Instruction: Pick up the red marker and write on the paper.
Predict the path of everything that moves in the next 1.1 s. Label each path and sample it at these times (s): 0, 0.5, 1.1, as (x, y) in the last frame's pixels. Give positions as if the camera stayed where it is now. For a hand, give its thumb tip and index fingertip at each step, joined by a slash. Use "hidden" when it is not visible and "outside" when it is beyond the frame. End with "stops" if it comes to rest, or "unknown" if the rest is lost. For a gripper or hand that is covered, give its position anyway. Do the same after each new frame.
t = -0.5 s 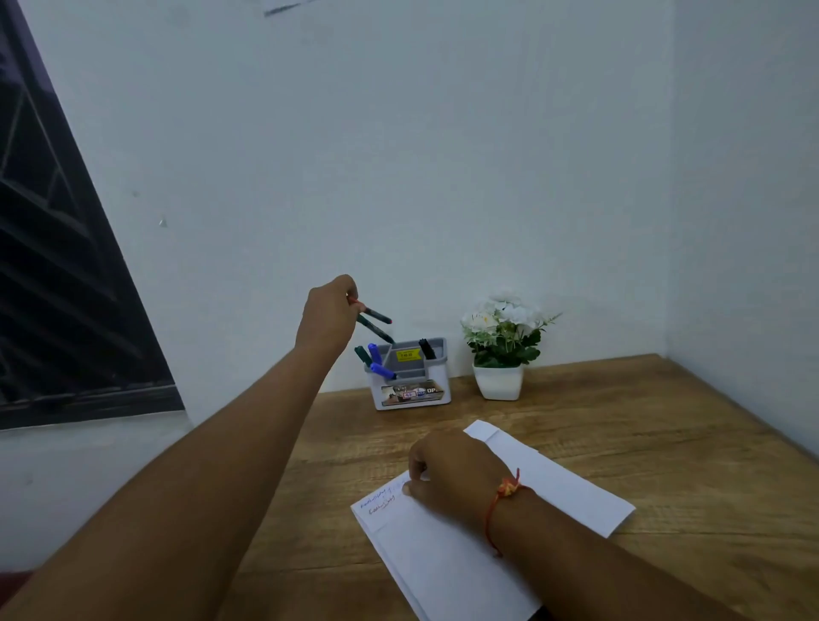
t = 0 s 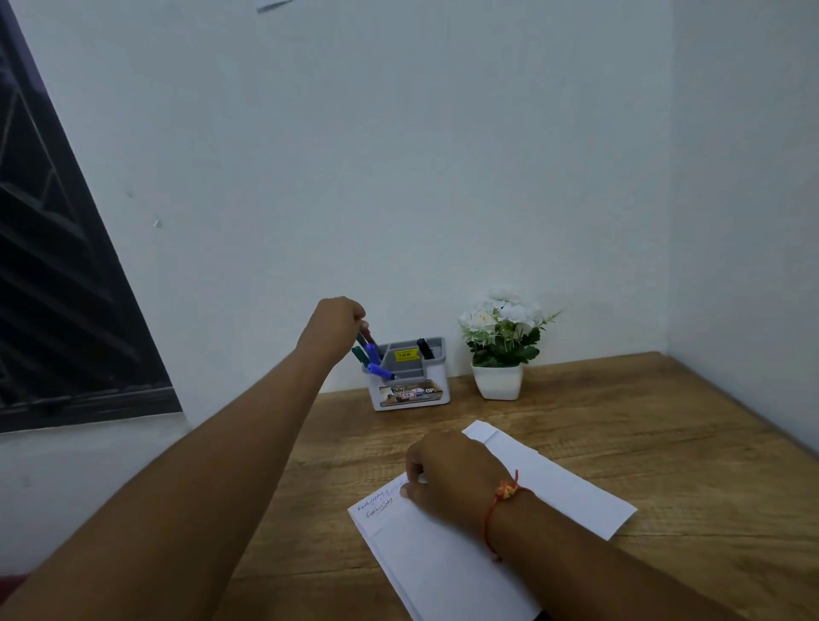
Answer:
left hand: (354, 317)/(359, 321) (366, 319)/(364, 327) (400, 493)/(399, 470)
right hand: (399, 480)/(410, 474) (403, 481)/(414, 475) (461, 451)/(458, 429)

